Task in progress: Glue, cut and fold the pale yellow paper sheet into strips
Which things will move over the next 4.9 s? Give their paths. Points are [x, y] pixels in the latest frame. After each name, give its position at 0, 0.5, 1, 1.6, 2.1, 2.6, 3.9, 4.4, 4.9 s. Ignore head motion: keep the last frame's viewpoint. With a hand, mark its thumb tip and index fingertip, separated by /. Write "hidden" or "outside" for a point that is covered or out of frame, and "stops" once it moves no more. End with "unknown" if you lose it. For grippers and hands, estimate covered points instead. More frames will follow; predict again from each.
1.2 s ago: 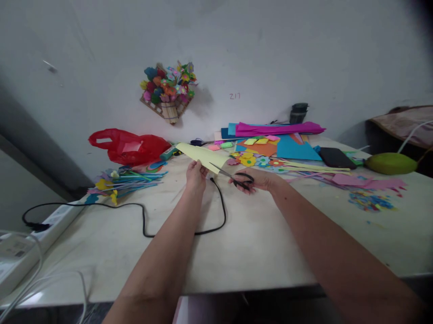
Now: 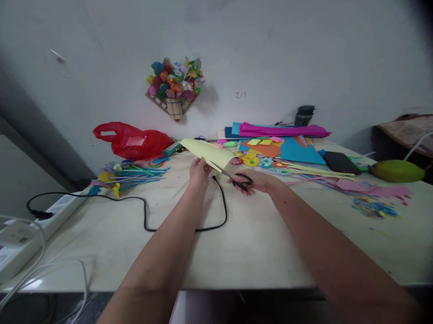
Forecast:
right hand: [231, 178]/[229, 184] [230, 178]/[228, 184] [230, 179]/[228, 184] [230, 180]/[228, 184] [230, 179]/[228, 183] [230, 178]/[229, 183] [236, 179]/[235, 183] [235, 179]/[237, 183] [237, 179]/[242, 183]

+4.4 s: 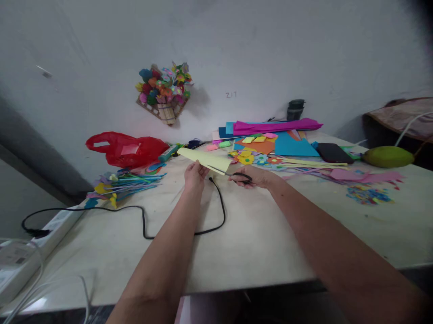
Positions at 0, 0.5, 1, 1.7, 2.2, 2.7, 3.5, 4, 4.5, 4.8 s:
right hand: [231, 179]/[233, 183] [232, 179]/[238, 183] [233, 179]/[235, 183] [232, 178]/[235, 183] [232, 180]/[235, 183] [234, 180]/[233, 183] [232, 178]/[233, 183] [230, 179]/[236, 176] [230, 180]/[231, 174] [231, 181]/[233, 175]

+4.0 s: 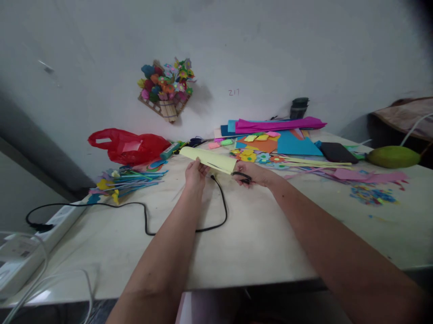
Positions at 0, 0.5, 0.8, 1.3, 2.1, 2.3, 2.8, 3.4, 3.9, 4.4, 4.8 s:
right hand: [232, 177]/[238, 174] [232, 178]/[233, 172] [233, 179]/[235, 173] [234, 179]/[235, 183] stops

